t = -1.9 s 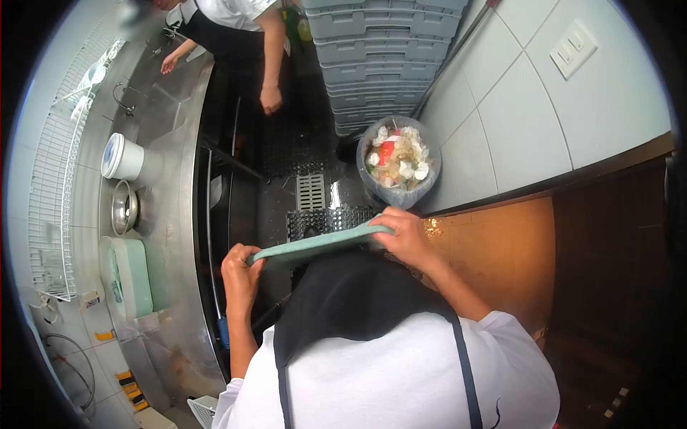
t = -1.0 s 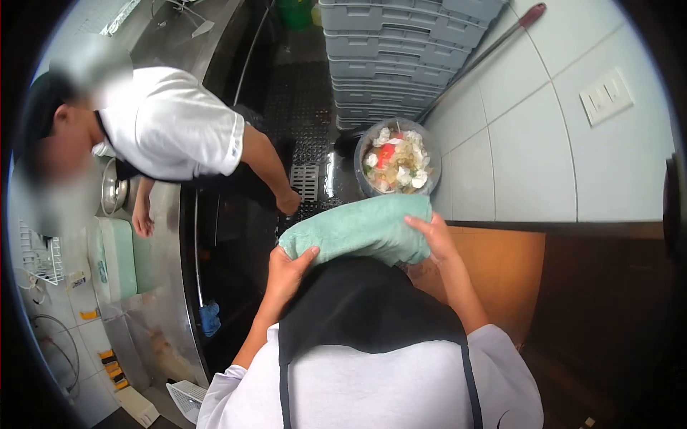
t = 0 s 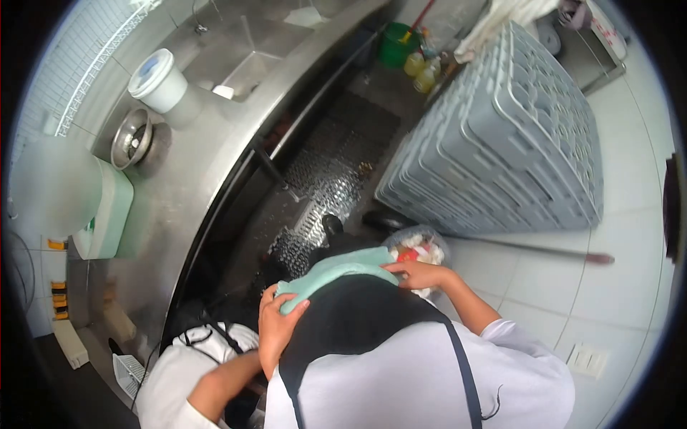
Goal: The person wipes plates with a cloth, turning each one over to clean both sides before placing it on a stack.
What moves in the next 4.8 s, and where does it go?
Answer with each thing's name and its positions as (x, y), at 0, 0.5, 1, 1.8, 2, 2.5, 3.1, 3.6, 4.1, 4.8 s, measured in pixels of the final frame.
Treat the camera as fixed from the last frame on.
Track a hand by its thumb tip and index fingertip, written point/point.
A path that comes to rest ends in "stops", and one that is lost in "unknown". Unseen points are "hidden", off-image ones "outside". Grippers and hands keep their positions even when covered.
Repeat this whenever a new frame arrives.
green cloth: (335, 271) (360, 81) (430, 21) (477, 16) (482, 9) (492, 10) outside outside outside outside
white deep plate: hidden hidden hidden (515, 14) (515, 14) (518, 21) (519, 5) outside outside outside
left hand: (305, 305)/(296, 298) (351, 83)/(349, 86) (431, 25)/(432, 26) outside (523, 8)/(525, 6) (534, 17)/(535, 18) outside/(525, 2) outside outside outside
right hand: (401, 286)/(378, 272) (373, 82)/(372, 89) (419, 28)/(445, 15) (469, 17)/(483, 20) (474, 8)/(487, 11) (480, 3)/(492, 11) outside outside outside outside

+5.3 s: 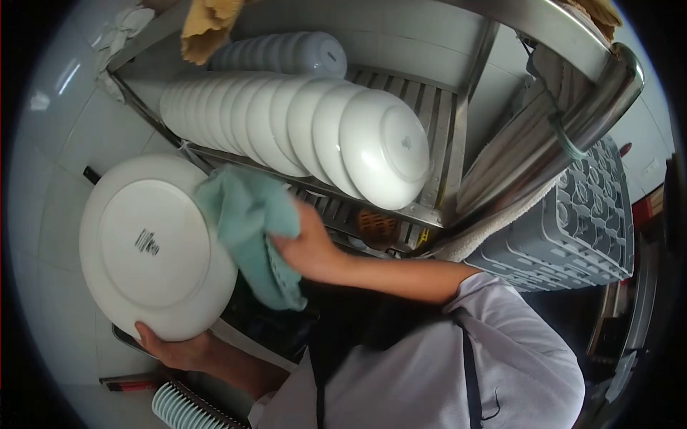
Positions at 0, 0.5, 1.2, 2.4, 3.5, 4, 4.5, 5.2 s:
green cloth: (252, 227) (344, 202) (284, 235) (229, 204) (310, 257) (313, 261) (435, 219) (436, 177)
white deep plate: (157, 247) (262, 242) (266, 285) (252, 312) (217, 369) (225, 370) (217, 367) (217, 367)
left hand: (143, 323)/(130, 311) (222, 291)/(223, 271) (246, 288)/(248, 271) (220, 326)/(232, 307) (232, 391)/(235, 388) (239, 392)/(248, 384) (318, 240)/(316, 224) (375, 184)/(363, 171)
right hand: (263, 225)/(256, 187) (329, 268)/(310, 214) (298, 235)/(283, 219) (239, 202)/(227, 211) (304, 237)/(295, 245) (332, 261)/(323, 254) (458, 226)/(441, 216) (434, 197)/(439, 178)

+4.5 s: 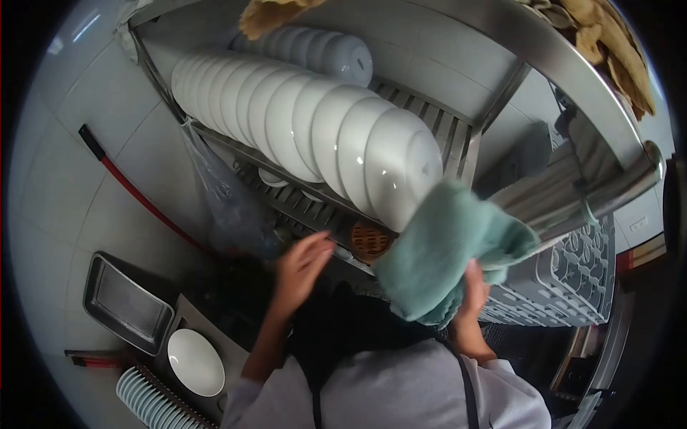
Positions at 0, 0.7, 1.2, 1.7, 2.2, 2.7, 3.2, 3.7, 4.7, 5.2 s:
green cloth: (449, 252) (453, 211) (448, 118) (426, 85) (201, 149) (303, 270) (342, 285) (323, 245) (233, 338) (271, 297)
white deep plate: (404, 168) (403, 166) (407, 176) (348, 173) (269, 242) (209, 191) (214, 253) (208, 295) (160, 323) (192, 379)
left hand: (326, 253)/(325, 235) (394, 207)/(383, 191) (402, 180)/(400, 169) (286, 227)/(280, 196) (217, 261)/(206, 230) (238, 283)/(212, 272) (266, 317)/(256, 313) (181, 330)/(194, 299) (167, 357)/(171, 336) (198, 407)/(198, 397)
right hand: (471, 262)/(454, 250) (449, 229)/(455, 212) (437, 138)/(451, 116) (412, 91)/(413, 76) (252, 187)/(209, 108) (295, 226)/(270, 231) (322, 229)/(305, 226) (301, 237)/(298, 228) (246, 336)/(218, 318) (278, 297)/(263, 286)

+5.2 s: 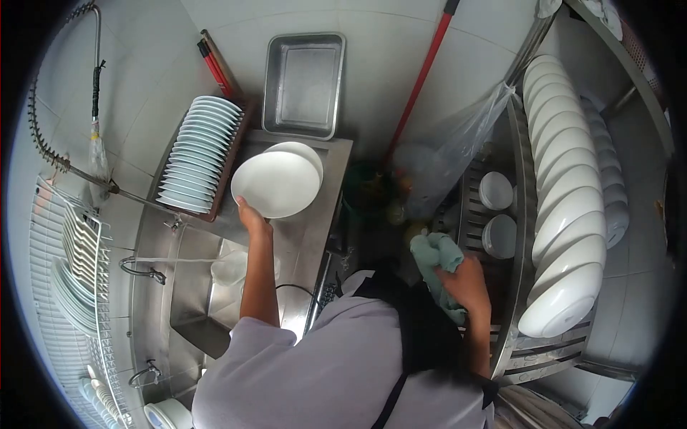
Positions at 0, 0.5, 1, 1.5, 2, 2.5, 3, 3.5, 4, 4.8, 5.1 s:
green cloth: (436, 261) (453, 273) (547, 360) (566, 369) (593, 339) (593, 336) (625, 287) (558, 360) (461, 386) (454, 189) (451, 235)
white deep plate: (275, 184) (285, 177) (293, 173) stops
white deep plate: (560, 300) (560, 300) (560, 300) (566, 294) (578, 301) (596, 263) (573, 288) (563, 257) (439, 291) (461, 240) (417, 210)
left hand: (238, 196)/(248, 191) (263, 199)/(269, 209) (470, 262)/(465, 260) (551, 326)/(561, 310) (582, 313)/(592, 298) (592, 290)/(607, 253) (585, 290)/(597, 263) (538, 218)/(549, 197) (466, 222)/(460, 234) (421, 203)/(431, 193) (371, 186)/(384, 179)
right hand: (441, 268)/(443, 249) (456, 284)/(462, 266) (542, 368)/(560, 357) (554, 362)/(569, 363) (589, 341)/(598, 345) (601, 330)/(600, 320) (609, 303)/(645, 285) (580, 347)/(572, 325) (465, 392)/(478, 372) (447, 224)/(467, 196) (456, 251)/(464, 216)

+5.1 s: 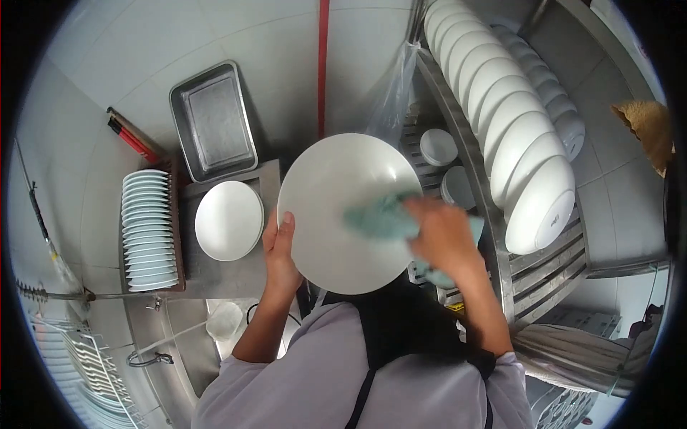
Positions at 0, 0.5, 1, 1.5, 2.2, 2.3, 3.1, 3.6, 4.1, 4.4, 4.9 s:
green cloth: (395, 223) (374, 235) (406, 250) (430, 254) (515, 351) (515, 357) (611, 222) (542, 143) (321, 178) (421, 105) (450, 194)
white deep plate: (350, 213) (288, 212) (223, 226) (228, 218) stops
white deep plate: (540, 206) (540, 206) (540, 206) (540, 206) (538, 205) (540, 204) (533, 257) (444, 228) (360, 108) (338, 97) (368, 125)
left hand: (291, 213)/(305, 197) (232, 227)/(234, 210) (195, 248)/(196, 240) (221, 253)/(217, 258) (530, 243)/(529, 229) (538, 240)/(536, 223) (537, 309)/(542, 274) (440, 295)/(426, 247) (336, 175)/(326, 155) (343, 167)/(320, 147) (327, 196)/(337, 188)
right hand: (407, 236)/(401, 200) (387, 244)/(384, 215) (411, 263)/(414, 244) (434, 274)/(438, 249) (505, 364)/(520, 342) (505, 368)/(520, 347) (601, 246)/(615, 220) (544, 170)/(560, 125) (349, 205)/(360, 144) (418, 80)/(396, 81) (466, 147)/(431, 134)

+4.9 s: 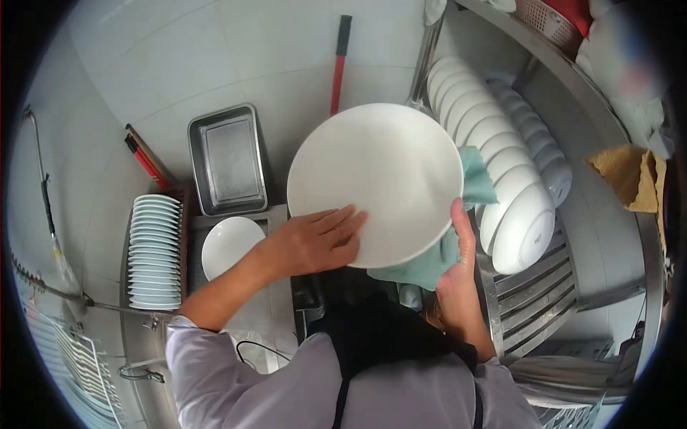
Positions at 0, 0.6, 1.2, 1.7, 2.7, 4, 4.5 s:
green cloth: (440, 245) (431, 220) (299, 269) (288, 284) (392, 270) (556, 307) (568, 258)
white deep plate: (375, 184) (336, 228) (293, 243) (261, 250) (233, 253) (273, 279) (273, 279)
white deep plate: (524, 228) (524, 228) (524, 228) (524, 228) (524, 228) (546, 236) (546, 264)
left hand: (339, 244)/(349, 238) (265, 239)/(287, 226) (243, 260)/(259, 247) (222, 266)/(228, 255) (225, 289)/(226, 288) (547, 253)/(542, 238) (546, 274)/(545, 262)
right hand: (454, 207)/(427, 196) (407, 243)/(400, 226) (327, 287)/(306, 269) (312, 297)/(292, 279) (397, 281)/(394, 266) (541, 307)/(559, 300) (565, 269)/(568, 264)

